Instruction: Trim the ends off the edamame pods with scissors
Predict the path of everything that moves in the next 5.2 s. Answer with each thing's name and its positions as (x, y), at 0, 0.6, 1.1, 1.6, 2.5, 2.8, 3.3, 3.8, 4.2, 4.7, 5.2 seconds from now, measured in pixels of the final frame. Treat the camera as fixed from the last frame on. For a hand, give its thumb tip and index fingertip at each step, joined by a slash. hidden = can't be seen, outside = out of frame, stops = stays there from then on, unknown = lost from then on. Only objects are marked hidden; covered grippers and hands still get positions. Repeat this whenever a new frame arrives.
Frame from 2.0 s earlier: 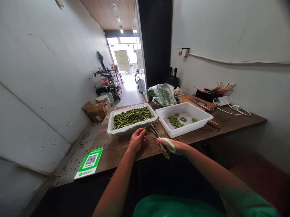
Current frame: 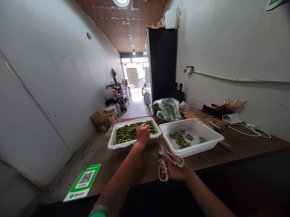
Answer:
scissors with pale green handles: (165, 158) (165, 157) (162, 158) (162, 158) (161, 156) (161, 159) (161, 160) (165, 159) (168, 157) (165, 155) (162, 141)
green edamame pod: hidden (146, 138) (149, 145) (149, 147) (149, 146) (150, 148) (151, 150) (159, 133) hidden hidden hidden
left hand: (149, 131)/(150, 126) (146, 137)/(146, 135) (151, 147)/(151, 148) (150, 148)/(151, 149) (151, 148)/(150, 146) (150, 148)/(147, 149) (152, 150)/(147, 152) (162, 135)/(161, 132) (164, 135)/(163, 126) (135, 159)/(134, 149) unknown
right hand: (167, 152)/(161, 162) (165, 151)/(161, 161) (156, 162)/(163, 165) unknown

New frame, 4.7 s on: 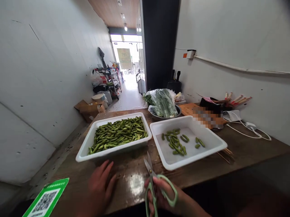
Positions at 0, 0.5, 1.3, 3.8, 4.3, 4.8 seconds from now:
scissors with pale green handles: (153, 177) (149, 160) (143, 129) hidden hidden hidden
white plastic tray with a few edamame pods: (187, 141) (187, 141) (187, 141) (102, 112) (122, 114) (124, 118)

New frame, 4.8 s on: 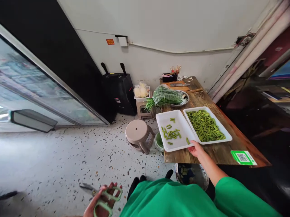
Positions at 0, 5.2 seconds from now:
white plastic tray with a few edamame pods: (176, 130) (183, 86)

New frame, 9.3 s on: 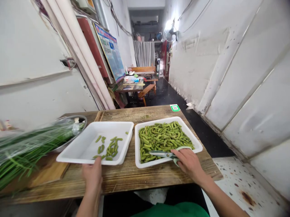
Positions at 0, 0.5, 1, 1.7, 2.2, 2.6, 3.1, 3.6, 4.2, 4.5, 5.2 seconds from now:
scissors with pale green handles: (171, 155) (193, 151) (170, 162) (200, 139) (175, 155) (170, 148) (171, 171) (168, 149) (166, 136) (166, 135) (171, 134)
white plastic tray with a few edamame pods: hidden (115, 152) (111, 147) (105, 139) stops
white plastic tray full of edamame pods: (165, 140) (178, 140) (167, 139) (158, 127) stops
green edamame pod: hidden hidden hidden hidden hidden (149, 132) (159, 157) (157, 137) (155, 128) (152, 123) (123, 128)
right hand: (180, 158)/(171, 152) (201, 153)/(193, 147) (177, 159)/(172, 156) (194, 143)/(192, 137) (169, 158)/(169, 151) (164, 154)/(165, 148) (168, 177)/(170, 168) (163, 155)/(166, 153) (158, 137)/(166, 141) (161, 133)/(163, 141) (167, 131)/(168, 138)

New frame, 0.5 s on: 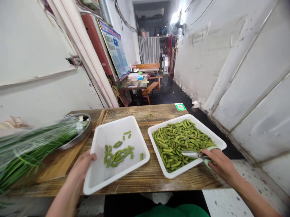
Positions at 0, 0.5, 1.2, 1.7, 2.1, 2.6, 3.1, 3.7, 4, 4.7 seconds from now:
scissors with pale green handles: (200, 156) (175, 168) (210, 145) (180, 161) (175, 152) (176, 177) (173, 154) (171, 139) (171, 138) (176, 137)
white plastic tray with a few edamame pods: (118, 152) (113, 147) (107, 139) stops
white plastic tray full of edamame pods: (183, 143) (172, 142) (162, 129) stops
green edamame pod: hidden hidden hidden hidden (152, 134) (162, 161) (160, 140) (158, 129) (156, 124) (125, 129)
right hand: (209, 159)/(200, 152) (183, 165)/(177, 162) (203, 149)/(200, 142) (174, 165)/(174, 156) (168, 159)/(169, 152) (172, 184)/(174, 174) (167, 160)/(170, 158) (161, 139)/(170, 145) (166, 136)/(167, 144) (171, 133)/(172, 141)

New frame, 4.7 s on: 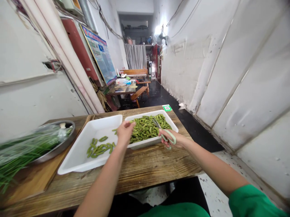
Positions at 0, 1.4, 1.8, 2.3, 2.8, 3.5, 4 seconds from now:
left hand: (134, 124)/(131, 125) (153, 129)/(153, 130) (152, 127)/(149, 126) (149, 122)/(146, 123) (152, 126)/(148, 128) (137, 130)/(139, 129) (147, 127)/(148, 126)

